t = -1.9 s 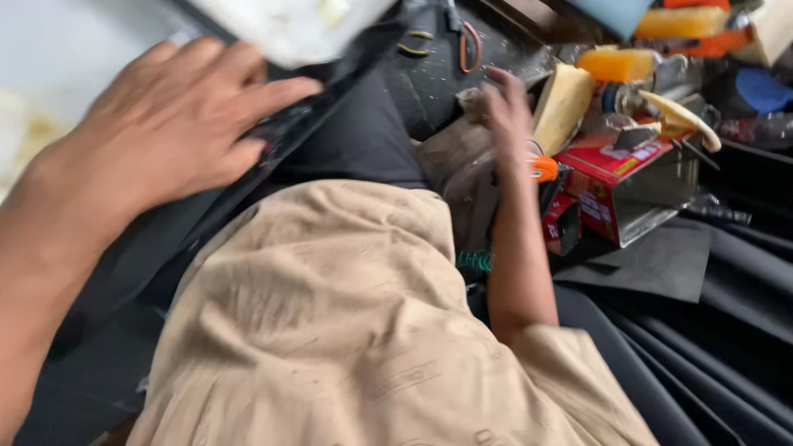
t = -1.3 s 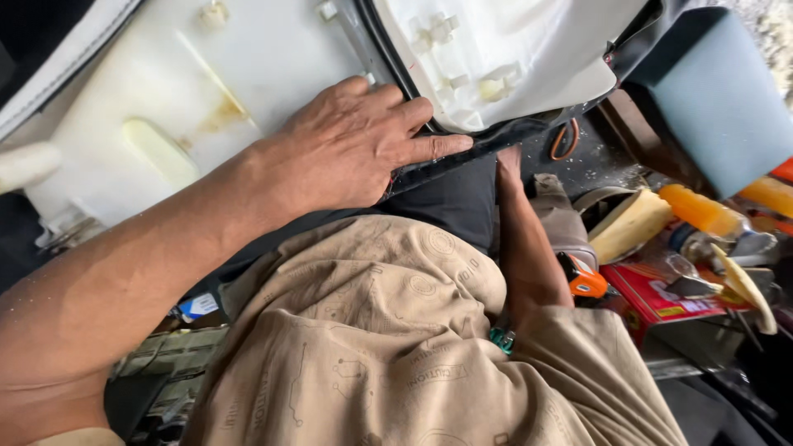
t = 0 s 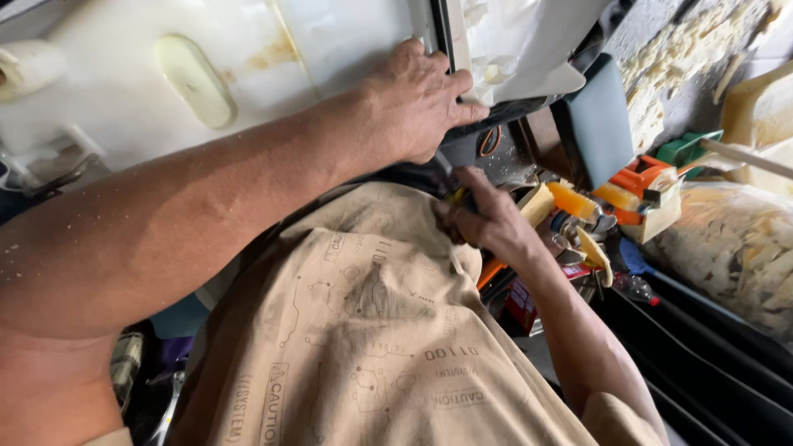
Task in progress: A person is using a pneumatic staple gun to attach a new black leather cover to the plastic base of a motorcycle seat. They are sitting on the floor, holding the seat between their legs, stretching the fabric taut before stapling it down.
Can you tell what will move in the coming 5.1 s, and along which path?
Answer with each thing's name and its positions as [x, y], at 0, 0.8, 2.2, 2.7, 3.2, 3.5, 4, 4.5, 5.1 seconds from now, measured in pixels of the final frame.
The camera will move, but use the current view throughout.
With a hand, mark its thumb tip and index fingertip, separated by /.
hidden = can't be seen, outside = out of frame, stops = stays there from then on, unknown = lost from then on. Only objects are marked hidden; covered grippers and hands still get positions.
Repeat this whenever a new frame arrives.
motorcycle seat with white base and black cover: [316, 62] [336, 53] [401, 43] [456, 66] [730, 247] [689, 241] [637, 255] [412, 38] [334, 45]
orange pneumatic staple gun: [492, 269] [492, 269] [492, 269] [492, 269] [492, 269] [492, 269] [492, 269] [492, 269] [510, 252]
yellow-handled pliers: [454, 192] [512, 187] [450, 173] stops
left hand: [444, 139]/[487, 115] [449, 111]/[487, 120] [517, 124]/[569, 108] [576, 147]/[559, 137] [752, 181]/[712, 189] [761, 150]/[695, 156] outside [500, 157]/[557, 143] [461, 157]/[483, 143]
right hand: [445, 212]/[440, 193] [495, 194]/[501, 188] [623, 195]/[638, 190] [606, 155]/[652, 131] outside outside outside [625, 169]/[684, 121] [483, 275]/[534, 260]

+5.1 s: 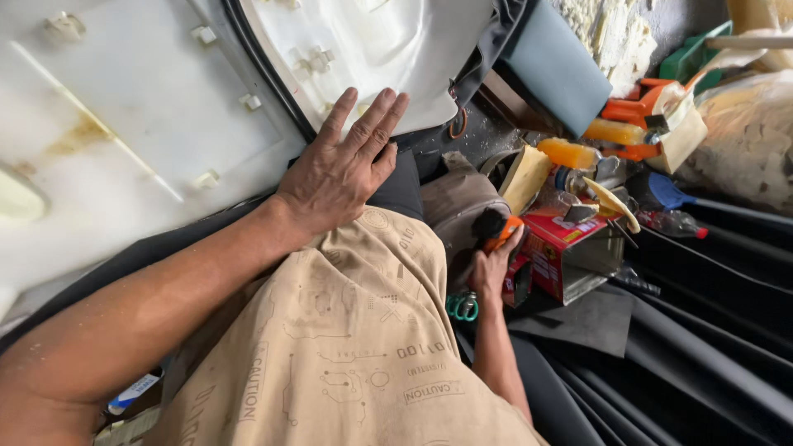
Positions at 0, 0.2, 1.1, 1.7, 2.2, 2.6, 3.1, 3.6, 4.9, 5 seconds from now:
motorcycle seat with white base and black cover: [211, 111] [223, 104] [230, 115] [250, 127] [258, 120] [257, 123] [261, 125] [257, 120] [241, 137] [241, 130]
orange pneumatic staple gun: [499, 235] [523, 235] [469, 181] [473, 172] [518, 177] [490, 160] [521, 149] [537, 175] [487, 211] [471, 200]
left hand: [376, 170]/[393, 150] [385, 174]/[395, 152] [387, 166]/[386, 144] [391, 173]/[386, 155] [388, 164]/[391, 150] [393, 166]/[388, 153] [381, 166]/[393, 155] [390, 162]/[398, 147] [395, 157]/[393, 138] [397, 151]/[391, 131]
right hand: [480, 265]/[526, 237] [520, 245]/[540, 229] [455, 207]/[458, 249] [469, 198]/[475, 239] [508, 202]/[506, 232] [481, 183]/[497, 232] [511, 173]/[516, 214] [530, 199]/[523, 225] [479, 234]/[469, 249] [464, 224]/[463, 253]

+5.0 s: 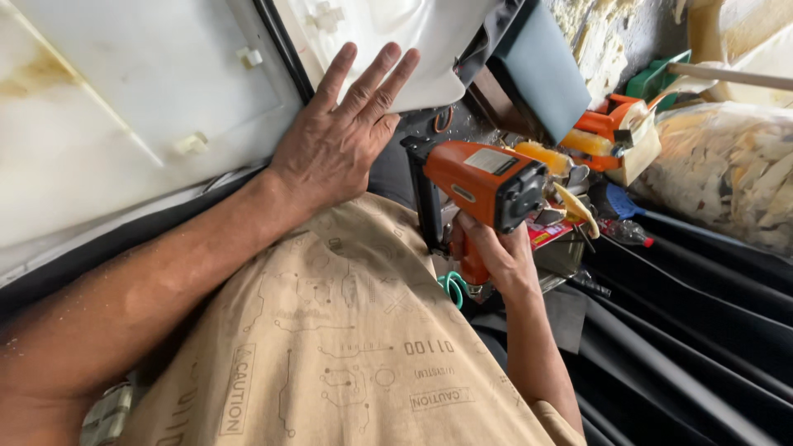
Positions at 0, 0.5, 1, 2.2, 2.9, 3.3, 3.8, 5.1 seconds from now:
motorcycle seat with white base and black cover: [223, 93] [212, 93] [189, 93] [241, 45] [252, 74] [252, 80] [266, 68] outside
orange pneumatic staple gun: [475, 195] [450, 165] [438, 170] [489, 230] [548, 141] [513, 122] [537, 182] [474, 240]
left hand: [398, 135]/[392, 113] [345, 110]/[351, 33] [330, 91]/[327, 8] [419, 116]/[469, 83] [415, 114]/[408, 116] [425, 138]/[409, 127] [432, 133]/[417, 126] [400, 102]/[509, 101]
right hand: [466, 218]/[459, 249] [443, 191]/[448, 237] [435, 197]/[438, 252] [472, 244]/[509, 232] [531, 170]/[517, 195] [492, 155]/[497, 198] [503, 204]/[501, 217] [460, 249]/[487, 232]

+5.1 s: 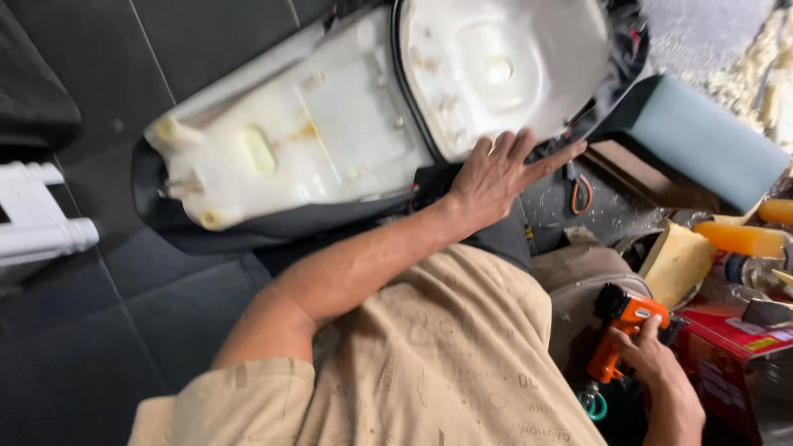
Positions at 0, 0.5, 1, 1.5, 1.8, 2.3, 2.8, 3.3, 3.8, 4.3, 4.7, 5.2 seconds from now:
motorcycle seat with white base and black cover: [378, 124] [508, 23] outside [382, 170] [437, 252] [518, 222] [505, 197] [506, 183] [485, 172] [497, 168] [515, 152] [421, 121]
orange pneumatic staple gun: [629, 325] [645, 330] stops
left hand: [498, 171]/[587, 148] outside unknown
right hand: [613, 337]/[655, 322] [488, 172]/[468, 161] outside [638, 35]/[596, 30] outside/[753, 120] [792, 82]/[762, 51] [727, 63]/[708, 41] [605, 168]/[588, 179] [593, 39]/[575, 34] [595, 42]/[591, 90] [662, 179]/[770, 91] [524, 214]/[504, 193]

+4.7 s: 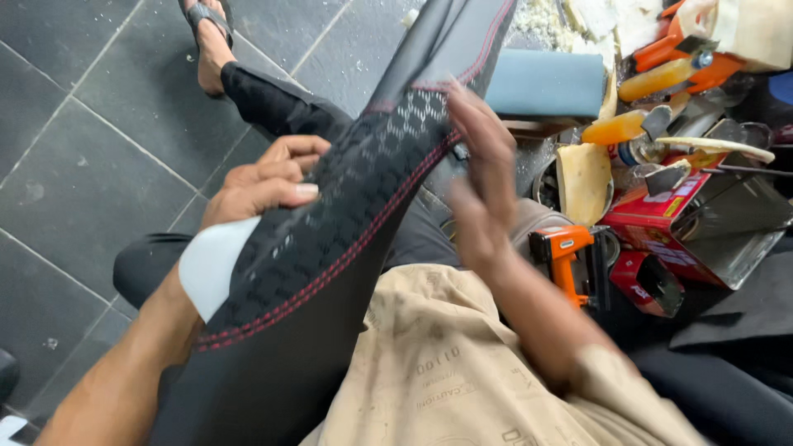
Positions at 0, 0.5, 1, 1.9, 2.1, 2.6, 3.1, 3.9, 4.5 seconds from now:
motorcycle seat with white base and black cover: [335, 223] [271, 219] [286, 231] [306, 247] [312, 246] [313, 245] [314, 242] [310, 247] [307, 250]
orange pneumatic staple gun: [567, 258] [567, 258] [561, 250] [419, 190] [420, 196] [404, 205] [397, 222] [406, 253] [392, 264]
left hand: [311, 200]/[284, 216] [368, 224]/[360, 230] [374, 240]/[372, 246] [371, 232]/[379, 240] [376, 231]/[381, 240] [382, 228]/[385, 236] [386, 231]/[394, 231] [386, 235]/[387, 241] [382, 228]/[387, 228]
right hand: [449, 185]/[454, 110] [409, 230]/[391, 217] [561, 293]/[593, 245] [444, 206]/[478, 233] [443, 213]/[478, 236] [433, 219]/[470, 243] [429, 236]/[459, 256] [436, 267]/[467, 294] [431, 279]/[452, 304]

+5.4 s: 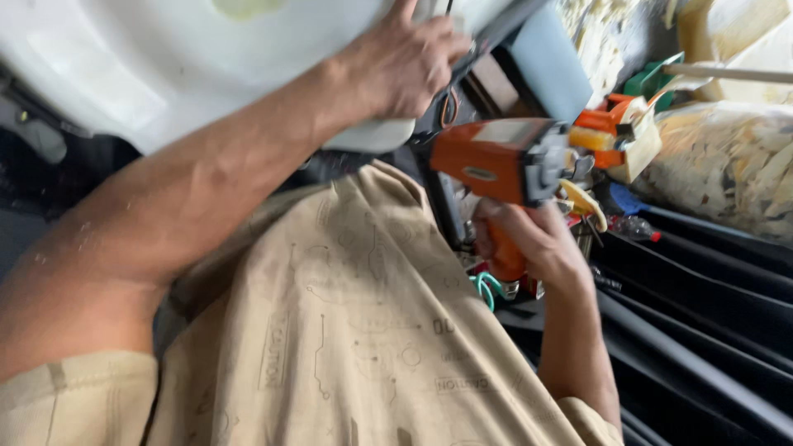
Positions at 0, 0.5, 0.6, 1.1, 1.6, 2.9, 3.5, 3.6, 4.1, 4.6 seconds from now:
motorcycle seat with white base and black cover: [273, 56] [270, 61] [279, 53] [270, 58] [261, 37] [411, 183] [444, 147] [448, 134] [462, 90] [507, 69]
orange pneumatic staple gun: [496, 176] [467, 153] [469, 155] [452, 168] [500, 202] hidden hidden hidden [474, 248] [474, 248]
left hand: [438, 93]/[437, 88] [433, 79]/[423, 70] [437, 83]/[440, 82] [439, 77]/[434, 67] [426, 63]/[410, 71] [545, 161]/[482, 166] [526, 166]/[496, 132] [525, 145]/[494, 103] [521, 75]/[492, 61] [484, 42]/[478, 49]
right hand: [487, 207]/[484, 234] [458, 180]/[454, 202] [462, 188]/[465, 234] [444, 198]/[451, 238] [487, 223]/[521, 206] [770, 63]/[702, 60] [724, 129]/[717, 123] [648, 185]/[659, 180] [757, 92]/[620, 54] [693, 286]/[591, 211]

